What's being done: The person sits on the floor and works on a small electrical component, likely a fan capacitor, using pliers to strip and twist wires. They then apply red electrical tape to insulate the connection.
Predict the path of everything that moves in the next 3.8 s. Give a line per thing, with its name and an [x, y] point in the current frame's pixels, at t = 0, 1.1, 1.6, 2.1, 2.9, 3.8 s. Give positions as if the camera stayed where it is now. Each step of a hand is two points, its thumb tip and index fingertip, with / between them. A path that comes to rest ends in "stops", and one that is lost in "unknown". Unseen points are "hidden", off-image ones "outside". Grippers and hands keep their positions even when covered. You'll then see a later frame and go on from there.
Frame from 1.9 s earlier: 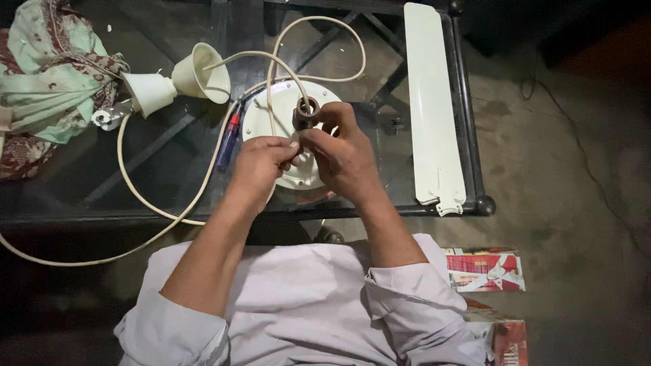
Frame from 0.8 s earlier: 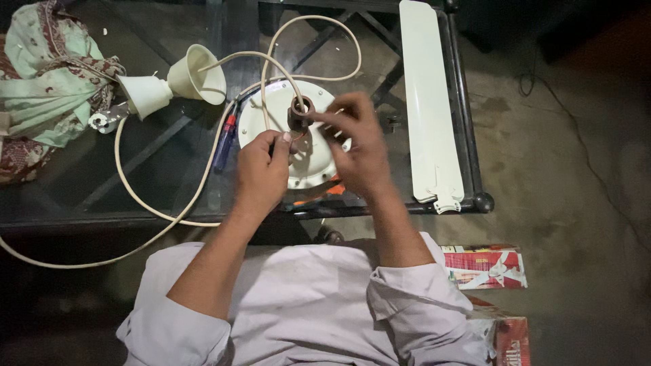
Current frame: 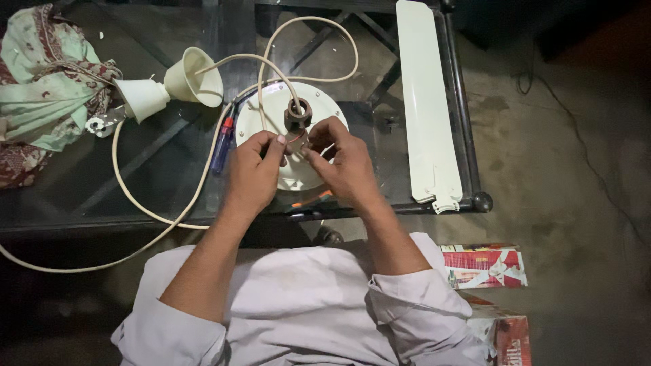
thin wire leads of the cream power cord: [295, 142] [319, 137] [310, 136] stops
left hand: [282, 138]/[285, 150] [315, 144]/[321, 122] [313, 146]/[307, 132] [311, 146]/[302, 136] [297, 150]/[305, 138] [306, 142]/[312, 133]
right hand: [303, 152]/[313, 137] [324, 140]/[328, 134] [332, 121]/[335, 109] [309, 128]/[310, 121] [311, 130]/[312, 126] [311, 131]/[311, 127]

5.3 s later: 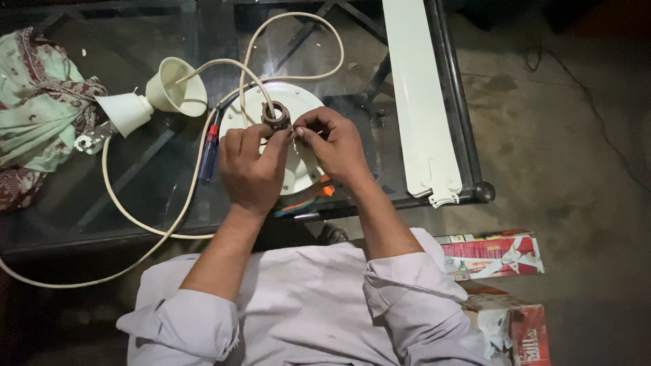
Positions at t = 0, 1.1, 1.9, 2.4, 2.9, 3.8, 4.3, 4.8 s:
right hand: [301, 131]/[300, 127] [301, 132]/[301, 129] [300, 127]/[303, 129] [300, 125]/[301, 128] [299, 121]/[300, 126] [317, 125]/[316, 133] [301, 135]/[296, 122] [304, 139]/[294, 127]

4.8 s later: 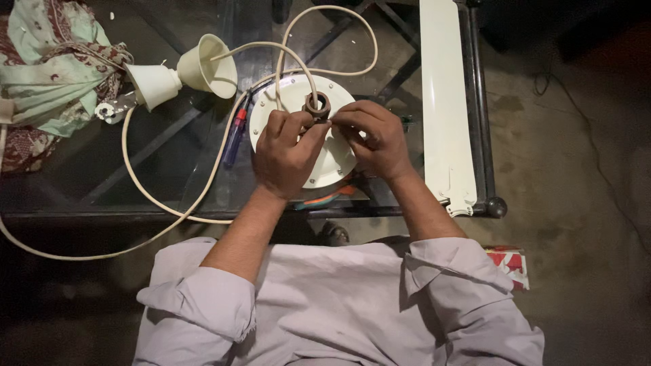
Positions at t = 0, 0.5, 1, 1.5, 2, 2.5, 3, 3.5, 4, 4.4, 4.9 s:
right hand: [340, 130]/[334, 118] [339, 119]/[339, 126] [342, 121]/[343, 129] [353, 129]/[353, 117] [339, 128]/[342, 121] [339, 126]/[342, 123] [342, 119]/[346, 126] [356, 119]/[351, 134] [353, 126]/[341, 118] [341, 121]/[341, 123] [337, 121]/[351, 124]

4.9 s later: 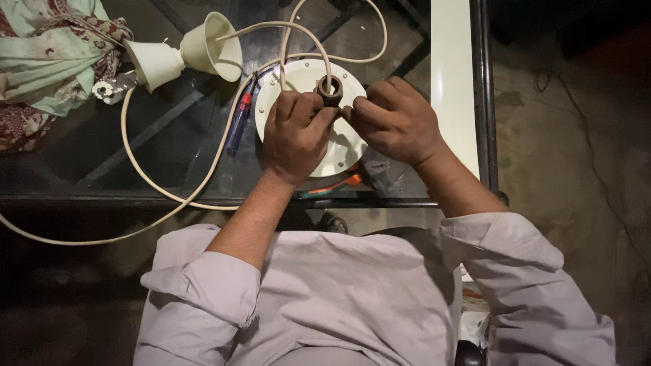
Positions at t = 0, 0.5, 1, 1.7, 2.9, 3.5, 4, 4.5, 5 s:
right hand: [345, 108]/[360, 111] [345, 113]/[350, 109] [349, 107]/[346, 113] [356, 110]/[348, 121] [351, 113]/[352, 115] stops

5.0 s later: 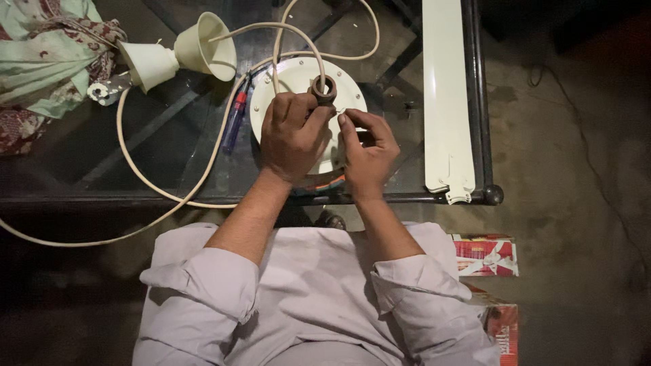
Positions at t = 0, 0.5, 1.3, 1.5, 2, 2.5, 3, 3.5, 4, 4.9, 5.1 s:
right hand: [344, 119]/[348, 113] [339, 114]/[343, 105] [341, 110]/[342, 118] [340, 110]/[344, 117] [342, 118]/[342, 109] [345, 118]/[344, 109] [346, 118]/[345, 107] [341, 111]/[348, 107] [346, 99]/[336, 116] [349, 124]/[349, 112] [343, 117]/[343, 106]

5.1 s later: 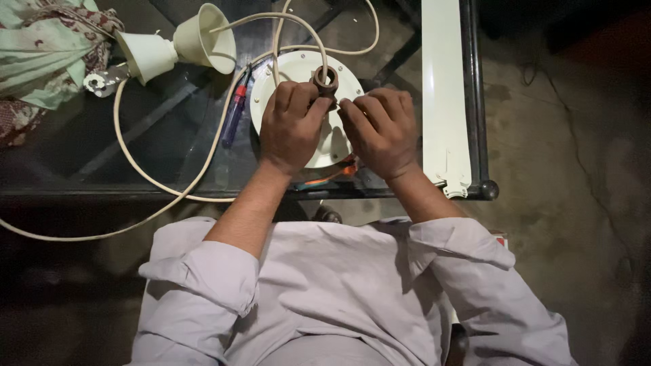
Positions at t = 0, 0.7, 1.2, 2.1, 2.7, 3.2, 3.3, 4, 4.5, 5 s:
thin wire leads of the cream power cord: [337, 104] [337, 102] [336, 102] [334, 104] [335, 102] [337, 102] [336, 102] [336, 103] [331, 102] [316, 109]
left hand: [327, 107]/[327, 100] [327, 110]/[330, 101] [325, 111]/[327, 102] [326, 107]/[326, 97] [325, 107]/[327, 98] [327, 111]/[330, 101] [326, 111]/[328, 102] [325, 110]/[325, 102] [324, 107]/[325, 102] [294, 123]/[279, 92]
right hand: [344, 112]/[344, 101] [343, 109]/[348, 102] [342, 96]/[339, 115] [353, 116]/[344, 100] [340, 109]/[343, 101] [342, 111]/[344, 102] [339, 114]/[343, 102] [346, 96]/[342, 111] [352, 102]/[357, 102] [338, 118]/[347, 101]

